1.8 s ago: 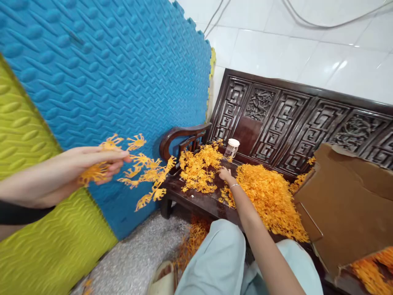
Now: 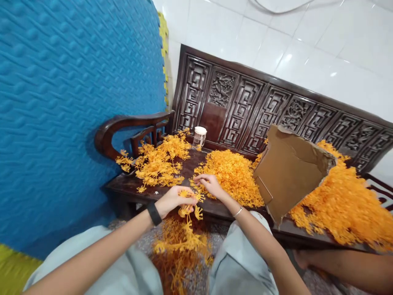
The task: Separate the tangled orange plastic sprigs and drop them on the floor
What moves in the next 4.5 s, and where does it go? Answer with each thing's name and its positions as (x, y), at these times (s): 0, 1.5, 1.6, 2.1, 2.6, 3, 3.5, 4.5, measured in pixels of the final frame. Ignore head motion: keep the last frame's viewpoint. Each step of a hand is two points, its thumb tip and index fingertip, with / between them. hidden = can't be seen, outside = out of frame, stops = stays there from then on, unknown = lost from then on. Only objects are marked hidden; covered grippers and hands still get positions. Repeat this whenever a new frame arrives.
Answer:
orange plastic sprig: (186, 221) (188, 210) (188, 210) (193, 212) (191, 212) (190, 213) (186, 212) (183, 214)
left hand: (202, 201)/(198, 202) (198, 190)/(194, 197) (199, 190)/(197, 196) (205, 189)/(205, 195) (204, 188)/(203, 193) (203, 189)/(203, 195) (202, 191)/(201, 199) (198, 192)/(194, 202)
right hand: (201, 181)/(193, 180) (255, 158)/(253, 157) (262, 160)/(261, 158) (257, 163)/(259, 162) (249, 157)/(249, 157) (246, 157)/(245, 156) (215, 179)/(212, 175) (255, 150)/(256, 149)

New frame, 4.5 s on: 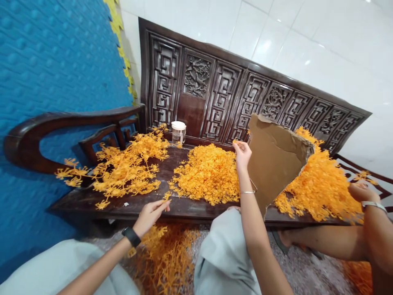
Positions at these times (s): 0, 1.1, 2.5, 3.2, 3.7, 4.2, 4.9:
orange plastic sprig: (155, 229) (159, 228) (168, 226) (169, 222) (164, 224) (150, 233) (163, 225)
left hand: (173, 200)/(170, 212) (177, 203)/(172, 214) (185, 197)/(183, 209) (173, 188)/(179, 187) (172, 189)/(174, 197) (155, 188)/(153, 203) (172, 188)/(170, 201)
right hand: (235, 144)/(236, 143) (174, 205)/(170, 201) (224, 145)/(225, 143) (173, 210)/(181, 207) (179, 191)/(181, 195) (230, 141)/(227, 143) (235, 146)/(234, 147)

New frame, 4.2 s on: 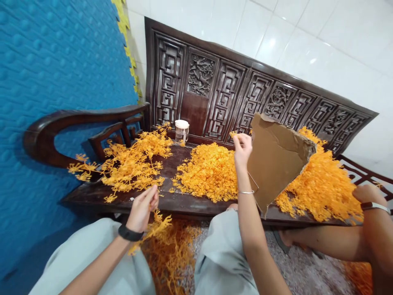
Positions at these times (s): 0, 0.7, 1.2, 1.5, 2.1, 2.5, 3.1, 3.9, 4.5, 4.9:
orange plastic sprig: (156, 225) (168, 218) (178, 217) (178, 221) (162, 227) (157, 231) (169, 218) (162, 229) (164, 222) (166, 222)
left hand: (161, 183)/(158, 197) (177, 184)/(175, 196) (181, 190)/(185, 188) (181, 194)/(184, 188) (169, 194)/(167, 198) (167, 200)/(169, 204) (175, 196)/(175, 194) (171, 199)/(170, 197) (171, 194)/(165, 200) (171, 200)/(164, 206)
right hand: (233, 140)/(230, 141) (237, 145)/(237, 146) (183, 189)/(185, 187) (173, 205)/(184, 202) (204, 172)/(203, 173) (235, 150)/(235, 149) (222, 152)/(220, 151) (157, 226)/(170, 222) (172, 194)/(175, 196) (234, 146)/(233, 144)

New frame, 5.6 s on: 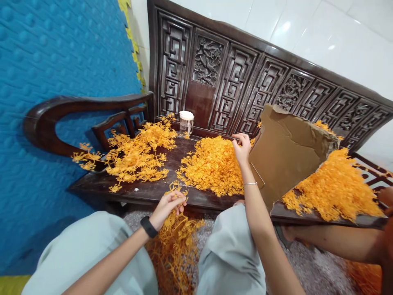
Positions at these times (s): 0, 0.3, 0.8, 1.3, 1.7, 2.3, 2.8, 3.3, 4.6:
orange plastic sprig: (177, 209) (178, 213) (173, 221) (169, 218) (162, 209) (171, 216) (181, 207) (186, 203) (185, 206)
left hand: (188, 198)/(184, 199) (182, 192)/(180, 192) (175, 193)/(177, 198) (161, 191)/(163, 196) (151, 191)/(152, 198) (177, 212)/(173, 218) (186, 196)/(176, 209) (188, 190)/(177, 204) (188, 195)/(182, 207)
right hand: (235, 141)/(232, 137) (210, 167)/(205, 167) (185, 207)/(177, 199) (179, 205)/(181, 202) (197, 187)/(197, 186) (193, 193)/(190, 188) (213, 172)/(214, 177) (243, 148)/(242, 154) (215, 158)/(211, 156)

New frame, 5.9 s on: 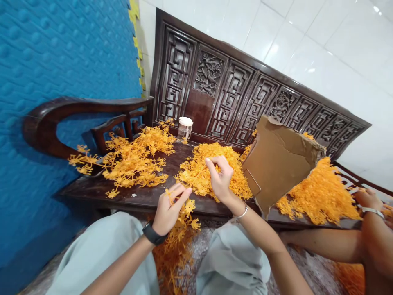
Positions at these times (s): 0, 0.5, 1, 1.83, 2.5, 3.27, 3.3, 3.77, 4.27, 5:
orange plastic sprig: (186, 211) (183, 208) (191, 216) (204, 237) (200, 229) (195, 228) (195, 229) (195, 216) (197, 225) (188, 216)
left hand: (189, 188)/(183, 201) (182, 198)/(174, 214) (190, 206)/(183, 220) (205, 233)/(199, 246) (200, 225)/(194, 238) (196, 218)/(187, 231) (195, 218)/(187, 232) (194, 207)/(190, 222) (195, 220)/(189, 236) (191, 206)/(189, 209)
right hand: (208, 161)/(207, 170) (212, 165)/(209, 166) (210, 192)/(211, 193) (252, 148)/(250, 148) (226, 151)/(226, 151) (205, 210)/(200, 206) (204, 210)/(200, 208) (204, 183)/(206, 189) (256, 128)/(253, 129) (221, 161)/(219, 160)

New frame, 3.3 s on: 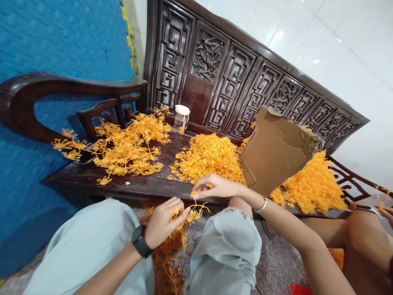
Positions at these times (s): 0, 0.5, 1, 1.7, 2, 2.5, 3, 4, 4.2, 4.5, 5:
orange plastic sprig: (188, 217) (189, 205) (190, 214) (182, 205) (176, 202) (173, 220) stops
left hand: (189, 207)/(180, 220) (188, 196)/(183, 211) (189, 209)/(182, 224) (185, 196)/(183, 199) (177, 191)/(179, 197) (186, 199)/(184, 200) (184, 198)/(182, 201) (179, 199)/(175, 199) (179, 197)/(176, 195) (178, 200)/(177, 202) (177, 201)/(178, 202)
right hand: (198, 199)/(194, 197) (199, 173)/(200, 179) (254, 118)/(251, 120) (217, 151)/(214, 151) (185, 194)/(185, 188) (184, 196)/(182, 190) (185, 192)/(185, 192) (180, 200)/(181, 199) (181, 200)/(182, 199) (179, 203)/(182, 200) (178, 202)/(178, 205)

